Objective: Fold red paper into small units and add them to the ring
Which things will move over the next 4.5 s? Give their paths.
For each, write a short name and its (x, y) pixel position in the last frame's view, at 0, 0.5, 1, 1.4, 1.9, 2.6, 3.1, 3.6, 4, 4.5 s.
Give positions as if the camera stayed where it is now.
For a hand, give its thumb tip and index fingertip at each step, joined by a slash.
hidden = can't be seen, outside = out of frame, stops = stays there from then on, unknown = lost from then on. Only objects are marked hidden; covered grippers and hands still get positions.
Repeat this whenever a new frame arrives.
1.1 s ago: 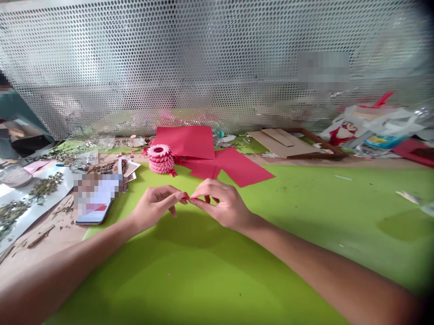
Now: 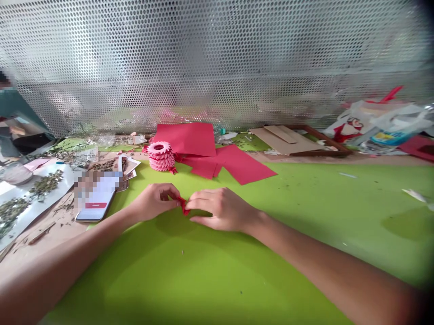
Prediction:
small folded red paper piece: (184, 207) (188, 209) (187, 209) (187, 208) (188, 209) (191, 205) (191, 203) (187, 200) (188, 199) (193, 209)
left hand: (179, 203)/(178, 202) (179, 207)/(184, 206) (176, 207)/(185, 210) (176, 207)/(186, 211) (181, 205)/(188, 208) (183, 209)/(187, 209) (181, 209)/(185, 210) (185, 198)/(182, 208) stops
right hand: (192, 219)/(187, 211) (195, 212)/(193, 214) (194, 213)/(191, 215) (190, 213)/(189, 212) (188, 213)/(191, 209) (187, 210)/(192, 195) (189, 210)/(188, 205) (189, 192)/(189, 196) (197, 181)/(191, 191) (186, 199)/(194, 210)

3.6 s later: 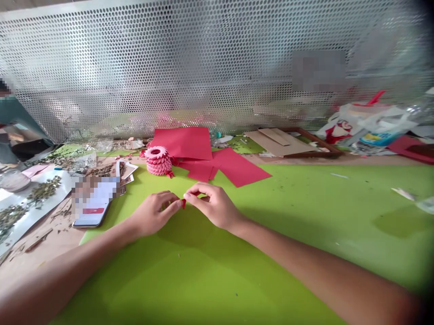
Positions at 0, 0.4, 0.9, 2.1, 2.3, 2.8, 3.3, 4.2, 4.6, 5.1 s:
small folded red paper piece: (183, 203) (184, 202) (189, 212) (183, 207) (189, 206) (188, 210) (187, 209) (186, 213) (183, 206) (182, 201)
left hand: (181, 202)/(179, 211) (177, 203)/(176, 213) (180, 204)/(178, 214) (177, 199)/(173, 213) (182, 205)/(176, 220) (184, 208)/(177, 221) (187, 211)/(185, 222) (183, 224)/(183, 207) (180, 208)/(175, 210) (177, 203)/(170, 212)
right hand: (185, 195)/(185, 199) (193, 184)/(187, 194) (182, 202)/(190, 213) (184, 202)/(189, 210) (186, 199)/(188, 206) (184, 203)/(186, 209) (184, 204)/(186, 214) (184, 210)/(192, 219) (185, 205)/(189, 215) (186, 201)/(191, 213)

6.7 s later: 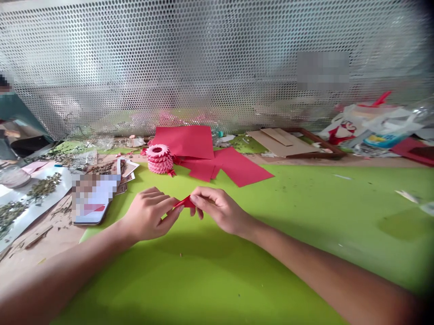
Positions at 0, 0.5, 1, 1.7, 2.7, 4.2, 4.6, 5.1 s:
left hand: (180, 207)/(175, 213) (180, 207)/(193, 203) (182, 205)/(186, 207) (186, 216)/(187, 190) (179, 206)/(189, 197) (183, 202)/(177, 216) (182, 208)/(175, 220) (178, 210)/(184, 196)
right hand: (190, 197)/(192, 210) (192, 193)/(191, 204) (189, 200)/(186, 209) (191, 196)/(189, 205) (188, 200)/(187, 209) (185, 203)/(187, 209) (184, 214)/(189, 224) (187, 201)/(191, 211)

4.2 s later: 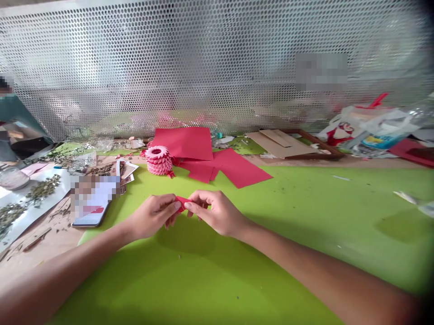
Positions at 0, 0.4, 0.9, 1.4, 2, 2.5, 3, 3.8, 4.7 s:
small folded red paper piece: (181, 203) (185, 208) (188, 199) (187, 202) (187, 205) (188, 206) (188, 209) (187, 201) (186, 199)
left hand: (182, 203)/(176, 218) (181, 210)/(174, 221) (177, 212)/(183, 197) (182, 208)/(180, 207) (180, 210)/(181, 210) (181, 215)/(181, 211) (183, 210)/(182, 205) (178, 205)/(182, 202) (176, 196)/(177, 209)
right hand: (184, 204)/(186, 211) (183, 215)/(188, 225) (186, 202)/(189, 213) (186, 206)/(189, 217) (186, 202)/(190, 211) (185, 202)/(190, 211) (185, 208)/(189, 216) (188, 201)/(187, 210) (187, 202)/(189, 212)

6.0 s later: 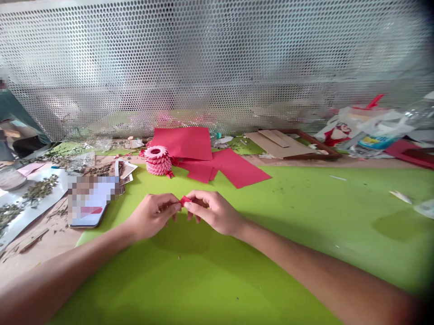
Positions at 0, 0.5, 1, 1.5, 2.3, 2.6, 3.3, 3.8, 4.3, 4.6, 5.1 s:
left hand: (181, 206)/(179, 216) (183, 206)/(181, 217) (184, 202)/(178, 215) (183, 198)/(179, 210) (183, 202)/(180, 210) (184, 198)/(181, 211) (183, 202)/(180, 209) stops
right hand: (184, 205)/(186, 213) (184, 201)/(186, 205) (187, 208)/(184, 206) (186, 202)/(185, 202) (185, 213)/(184, 212) (187, 208)/(186, 207) (185, 201)/(182, 194) (187, 199)/(183, 198) (183, 208)/(183, 211) (183, 205)/(187, 214) (181, 207)/(184, 217)

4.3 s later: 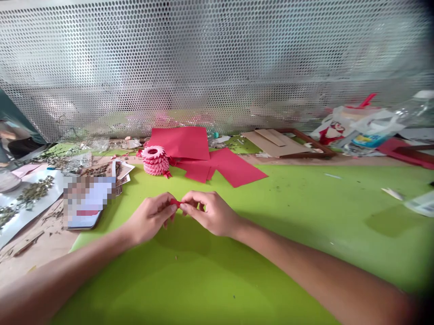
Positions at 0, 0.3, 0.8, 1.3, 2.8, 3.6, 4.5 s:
small folded red paper piece: (176, 204) (175, 203) (178, 205) (179, 200) (181, 196) (183, 200) (182, 209)
right hand: (180, 207)/(181, 211) (180, 205)/(184, 214) (178, 207)/(181, 216) (180, 202)/(181, 211) (185, 193)/(180, 203) (188, 197)/(186, 210) (182, 201)/(187, 213)

